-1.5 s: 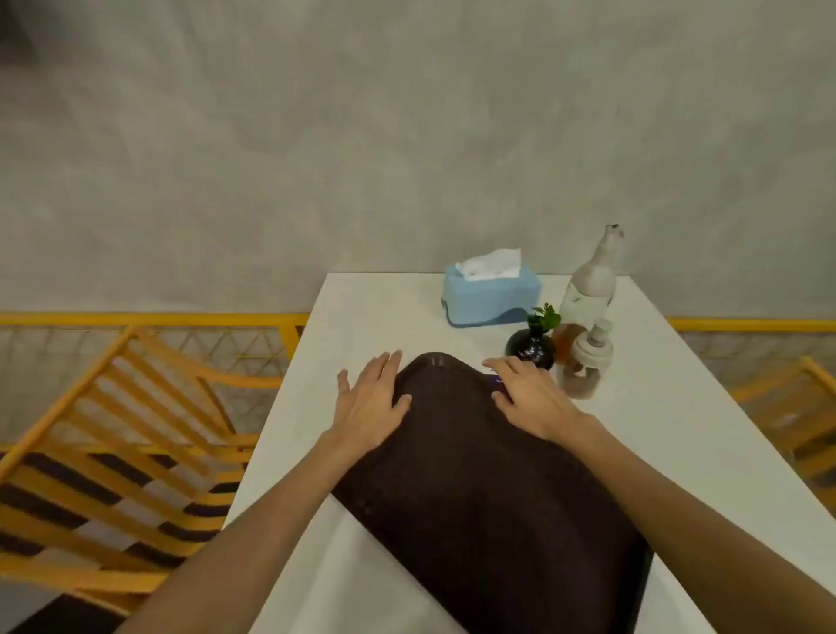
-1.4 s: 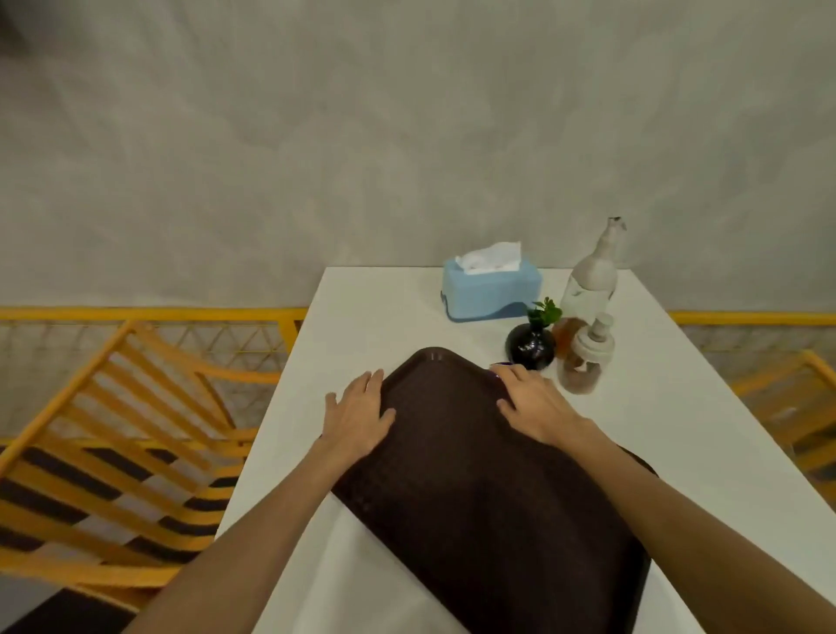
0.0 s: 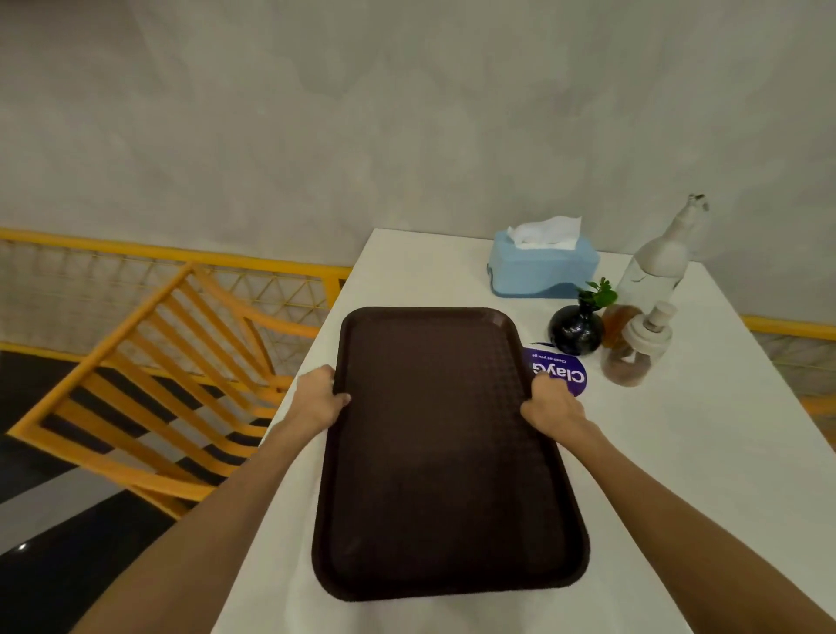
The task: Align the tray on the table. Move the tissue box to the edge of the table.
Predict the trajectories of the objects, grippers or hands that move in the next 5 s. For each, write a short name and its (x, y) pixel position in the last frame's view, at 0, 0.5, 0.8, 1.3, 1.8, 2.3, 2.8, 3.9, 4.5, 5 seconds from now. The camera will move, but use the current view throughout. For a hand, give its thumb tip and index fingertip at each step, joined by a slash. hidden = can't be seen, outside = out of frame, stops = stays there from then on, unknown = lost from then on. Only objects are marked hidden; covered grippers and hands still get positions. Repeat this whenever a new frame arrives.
dark brown tray: (440, 430) (417, 410) (413, 406) (414, 409) (411, 415) (397, 410) stops
light blue tissue box: (543, 264) (543, 264) (543, 264) (543, 264) (543, 264) (543, 264) (542, 265) (437, 253) (410, 237) (412, 230)
left hand: (348, 394)/(334, 383) (329, 362)/(325, 350) (324, 353)/(321, 339) (318, 356)/(321, 347) (322, 347)/(318, 327) (449, 222)/(446, 215) (495, 236)/(482, 242) (400, 234)/(404, 240) (376, 212)/(379, 221) (381, 203)/(380, 214)
right hand: (529, 402)/(539, 386) (497, 393)/(510, 385) (484, 391)/(500, 381) (478, 398)/(494, 384) (489, 388)/(505, 380) (549, 230)/(552, 237) (582, 229)/(585, 239) (469, 236)/(486, 237) (438, 223)/(453, 225) (442, 215)/(454, 220)

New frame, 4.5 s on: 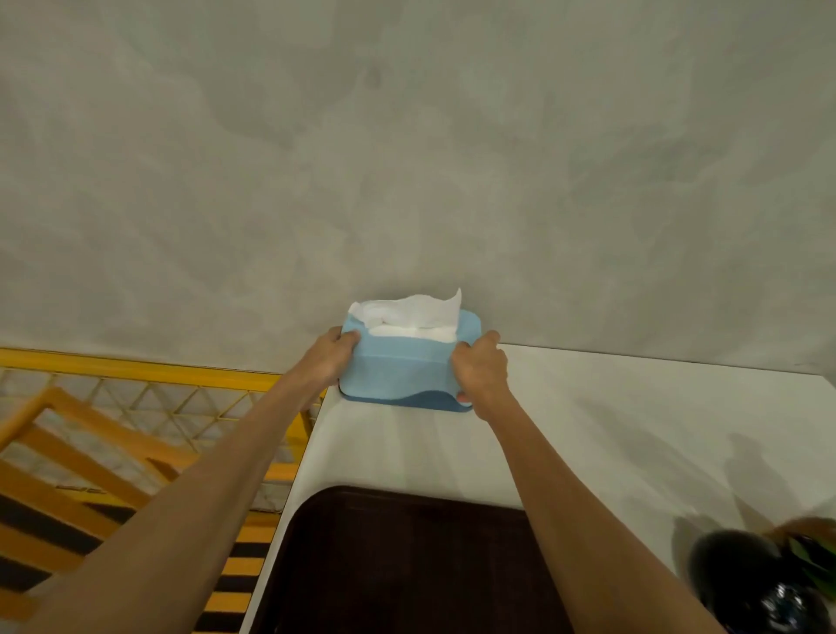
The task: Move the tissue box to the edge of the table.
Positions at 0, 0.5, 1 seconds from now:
left hand: (354, 328)/(357, 333) (361, 309)/(359, 319) (340, 313)/(320, 319)
right hand: (457, 342)/(476, 338) (461, 325)/(476, 326) (485, 341)/(506, 335)

